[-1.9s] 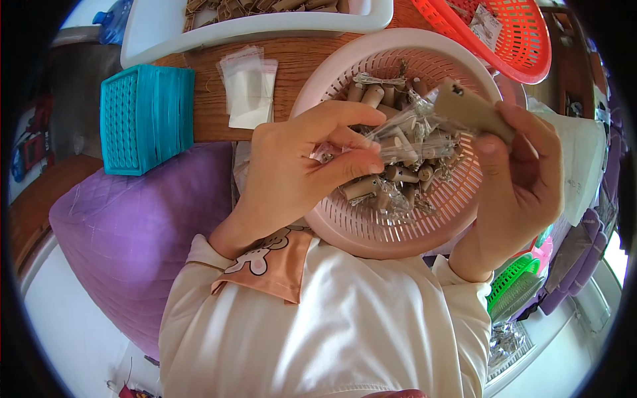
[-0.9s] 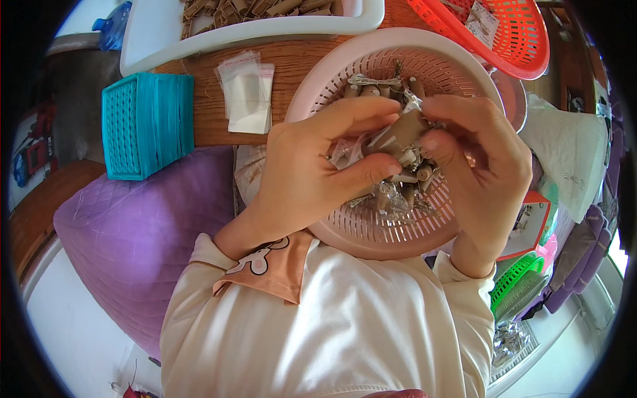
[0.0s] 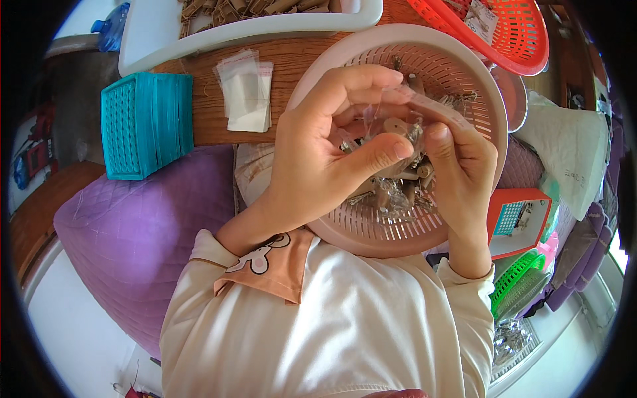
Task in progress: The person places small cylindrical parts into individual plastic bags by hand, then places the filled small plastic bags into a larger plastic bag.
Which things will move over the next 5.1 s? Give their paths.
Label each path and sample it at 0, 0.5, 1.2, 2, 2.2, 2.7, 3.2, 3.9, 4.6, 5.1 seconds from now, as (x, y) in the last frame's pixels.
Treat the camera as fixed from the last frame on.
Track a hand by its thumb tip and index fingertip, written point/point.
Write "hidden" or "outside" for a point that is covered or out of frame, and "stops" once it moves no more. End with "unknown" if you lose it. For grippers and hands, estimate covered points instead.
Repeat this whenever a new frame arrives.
tan cylindrical part with wire: (392, 136) (388, 145) (383, 155) (414, 173) (424, 206) (428, 212) (348, 210) stops
small clear plastic bag: (393, 131) (400, 121) (389, 157) (425, 170) (431, 201) (426, 206) (348, 211) stops
tan cylindrical part with wire: hidden hidden hidden hidden hidden hidden hidden (451, 123) (457, 151) (474, 143)
small clear plastic bag: hidden hidden hidden hidden hidden hidden hidden (238, 78) (237, 69) (234, 132)
left hand: (410, 147)/(389, 73) (404, 156)/(412, 141) (251, 58)/(268, 40) (399, 117)/(398, 112) (391, 142)/(411, 141) (382, 155)/(395, 158) (130, 117)/(136, 19) (236, 85)/(212, 72) (213, 80)/(210, 72) (275, 199)/(309, 112)
right hand: (427, 126)/(410, 100) (411, 143)/(396, 121) (430, 152)/(413, 122) (471, 152)/(435, 122) (498, 191)/(462, 193) (441, 204)/(464, 206) (412, 184)/(404, 146) (489, 118)/(472, 94) (465, 151)/(473, 99) (520, 137)/(509, 81)

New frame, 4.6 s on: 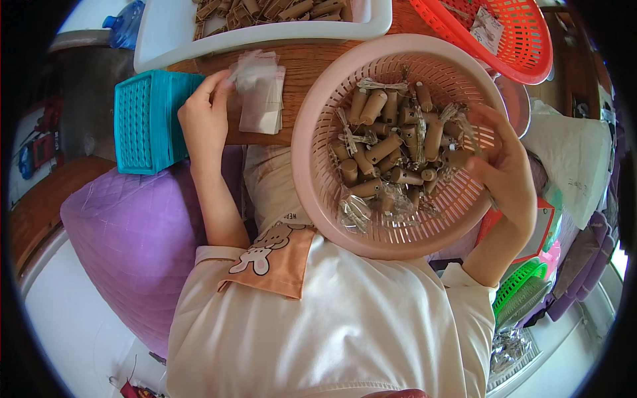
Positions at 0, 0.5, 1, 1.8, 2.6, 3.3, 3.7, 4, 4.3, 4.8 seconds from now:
tan cylindrical part with wire: (462, 158) (479, 151) (373, 150) (438, 104) (452, 135) (437, 146) (417, 162) (420, 148) (390, 172) (388, 167)
small clear plastic bag: (251, 72) (251, 132) (445, 206) (413, 132) (401, 150) (405, 144) (405, 166) (406, 152) (400, 152) (389, 151)
left hand: (227, 81)/(224, 73) (288, 197)/(323, 116) (417, 205)/(419, 185) (384, 160)/(374, 126) (389, 161)/(383, 118) (392, 169)/(390, 119) (405, 191)/(414, 137) (417, 182)/(416, 129) (412, 150)/(410, 102) (394, 140)/(388, 99)
right hand: (469, 158)/(479, 108) (523, 146)/(514, 91) (442, 145)/(403, 101) (453, 133)/(450, 97) (465, 162)/(477, 132) (451, 164)/(463, 141) (445, 172)/(449, 148) (426, 166)/(441, 132) (385, 202)/(407, 135) (407, 147)/(394, 111)

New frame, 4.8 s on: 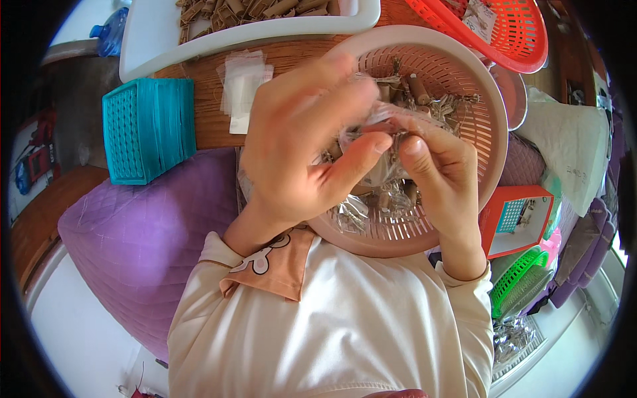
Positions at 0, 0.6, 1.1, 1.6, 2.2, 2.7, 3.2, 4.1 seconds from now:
tan cylindrical part with wire: (378, 167) (382, 170) (397, 186) (390, 224) (395, 233) stops
small clear plastic bag: (378, 149) (387, 165) (398, 180) (386, 224) (395, 227) stops
tan cylindrical part with wire: hidden hidden hidden hidden hidden (463, 152) (453, 183) (442, 194)
small clear plastic bag: hidden hidden hidden hidden (241, 79) (235, 81) (273, 104) (360, 148)
left hand: (383, 138)/(374, 95) (201, 48)/(206, 41) (372, 142)/(371, 138) (343, 181)/(332, 179) (237, 95)/(223, 88) (207, 94)/(205, 88) (315, 164)/(354, 105) (362, 175)/(375, 156)
right hand: (397, 144)/(382, 106) (398, 176)/(391, 142) (441, 166)/(409, 136) (418, 231)/(435, 235) (427, 133)/(433, 98) (493, 161)/(480, 125) (490, 168)/(435, 137) (476, 201)/(436, 142)

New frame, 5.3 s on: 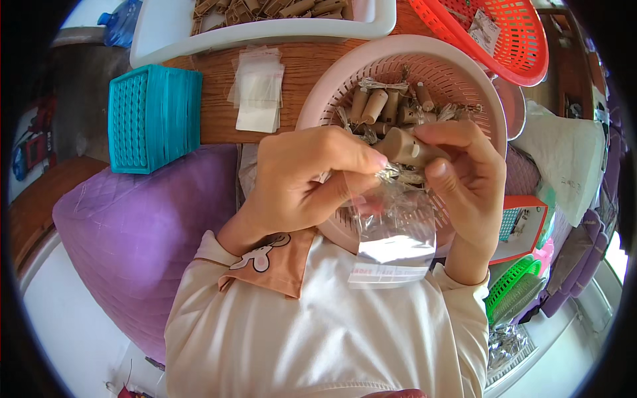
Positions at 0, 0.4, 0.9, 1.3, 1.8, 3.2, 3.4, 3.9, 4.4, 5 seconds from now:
tan cylindrical part with wire: (410, 149) (520, 120) (492, 136) (486, 122) (471, 122) (410, 150) (410, 153) (412, 153) (402, 145) (385, 163)
small clear plastic bag: (393, 229) (398, 165) (410, 118) (406, 126) (399, 141) (385, 159) (397, 156) (410, 146) (401, 147) (403, 136)
left hand: (378, 184)/(380, 172) (362, 143)/(361, 103) (367, 152)/(366, 113) (367, 153)/(366, 117) (356, 137)/(355, 126) (394, 181)/(391, 116) (390, 182)/(400, 128) (395, 173)/(405, 124) (410, 183)/(400, 128) (415, 139)/(408, 114)
right hand: (427, 162)/(431, 109) (509, 137)/(523, 113) (483, 158)/(510, 148) (477, 140)/(501, 130) (463, 140)/(490, 125) (426, 149)/(432, 130) (426, 150)/(438, 133) (432, 160)/(452, 147) (424, 155)/(443, 123) (404, 170)/(409, 111)

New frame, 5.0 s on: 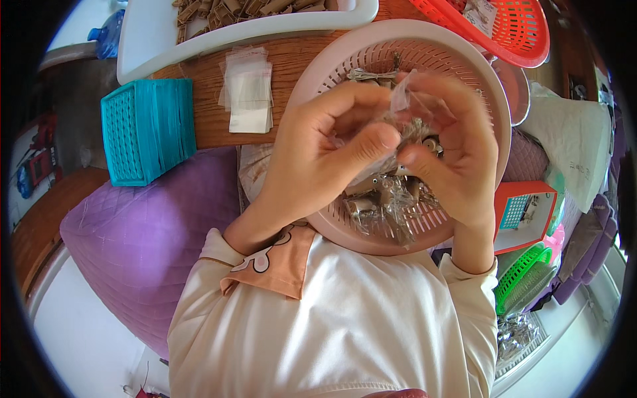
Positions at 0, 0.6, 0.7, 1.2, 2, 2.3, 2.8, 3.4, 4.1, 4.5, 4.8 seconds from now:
tan cylindrical part with wire: (378, 159) (387, 159) (389, 159) (395, 159) (425, 189) (420, 202) (416, 240) (382, 211) stops
small clear plastic bag: (396, 129) (398, 124) (402, 123) (393, 151) (425, 187) (427, 196) (419, 228) (391, 208) stops
small clear plastic bag: hidden hidden hidden hidden hidden hidden hidden hidden (247, 79) (243, 82) (243, 95)
left hand: (403, 135)/(397, 105) (392, 157)/(400, 128) (387, 145)/(407, 129) (208, 57)/(217, 45) (388, 157)/(368, 151) (394, 165)/(384, 150) (372, 175)/(386, 178) (232, 89)/(217, 82) (236, 90)/(218, 82) (220, 86)/(216, 86) (216, 91)/(216, 89)
right hand: (395, 169)/(397, 102) (422, 133)/(412, 106) (412, 140)/(404, 109) (419, 154)/(411, 129) (484, 182)/(454, 170) (478, 176)/(452, 169) (482, 190)/(469, 205) (408, 176)/(395, 130) (440, 106)/(444, 108) (459, 101)/(437, 78) (466, 94)/(431, 81)

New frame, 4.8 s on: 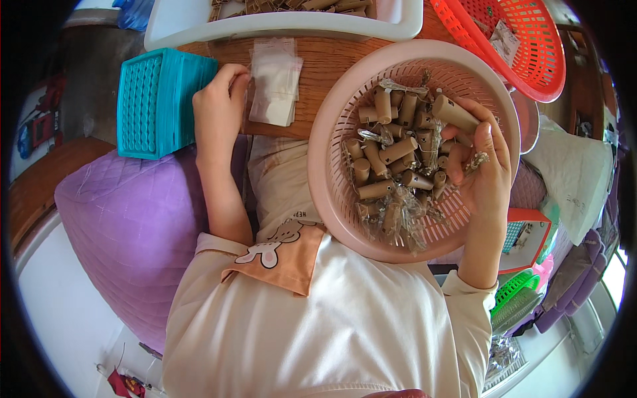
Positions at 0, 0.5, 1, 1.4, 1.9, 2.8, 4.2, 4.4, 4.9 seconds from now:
tan cylindrical part with wire: (456, 114) (446, 95) (428, 117) (443, 116) (447, 113) (439, 139) (412, 132) (419, 133) hidden
small clear plastic bag: (271, 85) (400, 169) (393, 137) (348, 99) (373, 112) (399, 128) (433, 129) (434, 129) (440, 140)
left hand: (245, 75)/(244, 73) (389, 183)/(406, 135) (404, 161)/(403, 142) (318, 107)/(313, 79) (335, 111)/(326, 83) (377, 137)/(372, 94) (444, 157)/(434, 105) (445, 157)/(434, 106) (409, 136)/(439, 135)
right hand: (488, 118)/(457, 101) (473, 105)/(451, 82) (442, 146)/(437, 96) (444, 143)/(455, 101) (446, 135)/(465, 108) (446, 161)/(462, 127) (452, 166)/(455, 101) (452, 136)/(441, 106) (418, 158)/(421, 133)

